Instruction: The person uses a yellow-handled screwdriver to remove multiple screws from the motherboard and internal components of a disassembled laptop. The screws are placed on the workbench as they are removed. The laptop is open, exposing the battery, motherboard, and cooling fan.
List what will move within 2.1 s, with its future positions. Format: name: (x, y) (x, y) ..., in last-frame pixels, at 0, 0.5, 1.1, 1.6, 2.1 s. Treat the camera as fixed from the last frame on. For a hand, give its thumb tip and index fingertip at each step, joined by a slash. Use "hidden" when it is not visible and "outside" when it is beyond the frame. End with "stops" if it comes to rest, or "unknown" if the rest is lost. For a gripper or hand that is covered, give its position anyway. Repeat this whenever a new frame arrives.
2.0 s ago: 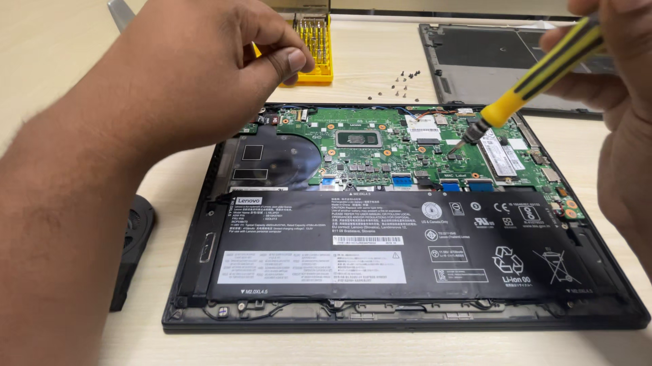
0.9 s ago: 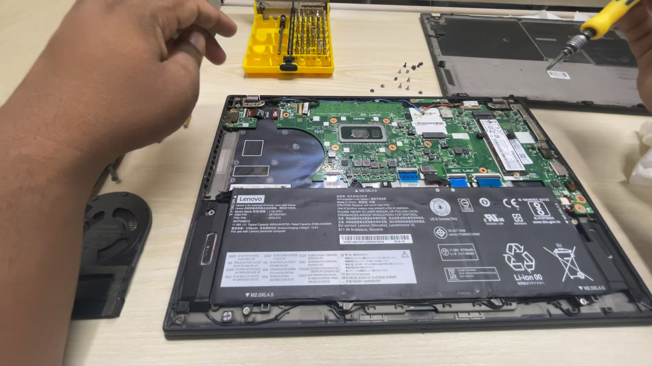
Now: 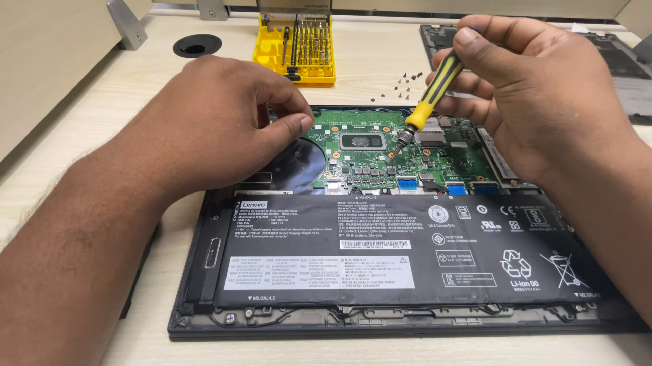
yellow and black screwdriver: (432, 97) (370, 84) (351, 92) (325, 100) (349, 59)
left hand: (300, 125)/(295, 117) (279, 112)/(288, 103) (250, 100)/(256, 89) (243, 91)/(250, 80) (257, 94)/(259, 83)
right hand: (467, 31)/(456, 32) (397, 25)/(393, 27) (380, 32)/(375, 37) (358, 34)/(357, 34) (379, 4)/(383, 5)

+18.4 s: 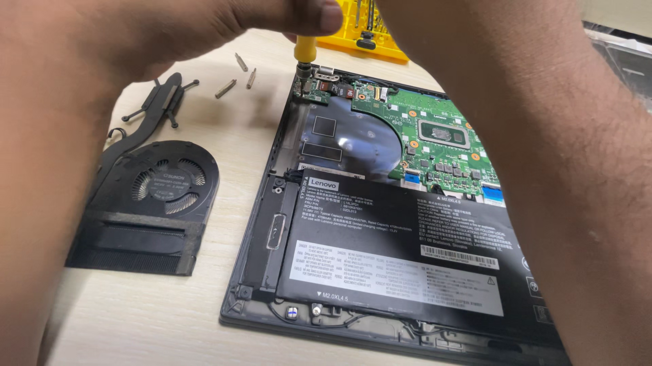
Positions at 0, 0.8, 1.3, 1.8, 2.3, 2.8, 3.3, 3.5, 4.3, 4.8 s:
yellow and black screwdriver: (306, 43) (309, 38) outside (351, 19) outside (324, 1) outside outside outside outside
left hand: (324, 27)/(300, 17) (349, 35)/(335, 30) (345, 62)/(344, 22) (341, 55)/outside (312, 49)/(340, 6) (318, 29)/(335, 9) (319, 33)/(333, 4) (328, 21)/outside outside outside

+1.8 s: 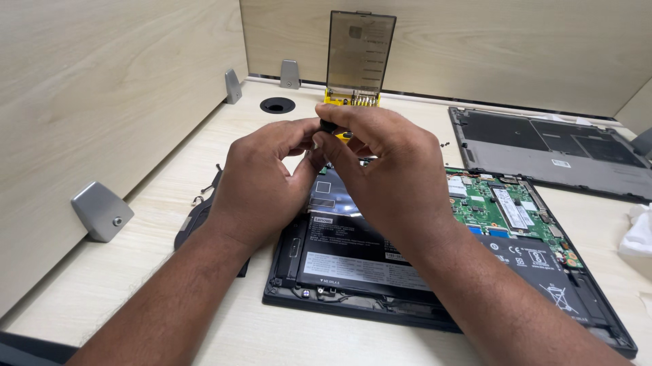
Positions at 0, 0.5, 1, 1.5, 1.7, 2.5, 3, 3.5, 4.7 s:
yellow and black screwdriver: (324, 140) (316, 130) (311, 132) (311, 130) (311, 126) stops
left hand: (322, 154)/(322, 127) (307, 151)/(321, 130) (310, 141)/(318, 130) (311, 144)/(317, 128) (315, 137)/(314, 126) (323, 123)/(305, 107) (319, 120)/(303, 111) (310, 115)/(310, 102) (307, 117)/(314, 97)
right hand: (320, 142)/(319, 111) (321, 130)/(314, 97) (314, 110)/(310, 89) (314, 110)/(312, 94) (312, 101)/(311, 90) (312, 88)/(310, 76) stops

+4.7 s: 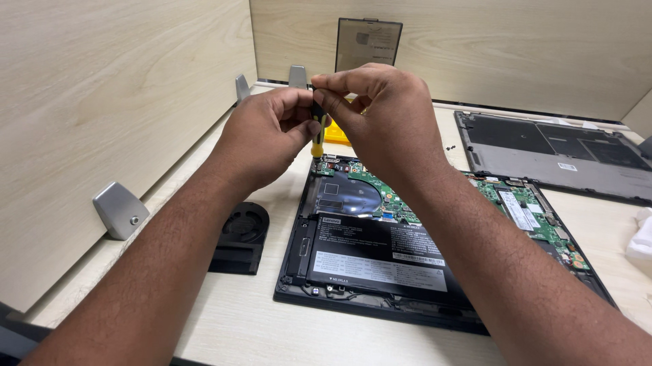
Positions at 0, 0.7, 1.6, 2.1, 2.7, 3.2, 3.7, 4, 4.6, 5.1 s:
yellow and black screwdriver: (319, 128) (317, 124) (317, 127) (319, 125) (331, 120) (339, 113) (345, 112) (378, 111) (474, 115) (498, 118)
tiny screw: hidden hidden hidden hidden hidden (318, 166) (319, 166) (332, 166) hidden hidden
left hand: (314, 124)/(321, 105) (330, 134)/(312, 118) (324, 135)/(325, 116) (337, 138)/(316, 123) (309, 163)/(310, 164) (316, 174)/(311, 171) (318, 171)/(314, 169) (328, 174)/(321, 170) (388, 146)/(384, 142) (404, 159)/(403, 156)
right hand: (319, 99)/(319, 86) (317, 98)/(318, 85) (319, 100)/(317, 87) (320, 108)/(320, 83) (333, 114)/(343, 78) (342, 105)/(358, 69) (352, 100)/(369, 66) (381, 96)/(401, 64) (485, 97)/(512, 64) (515, 101)/(543, 70)

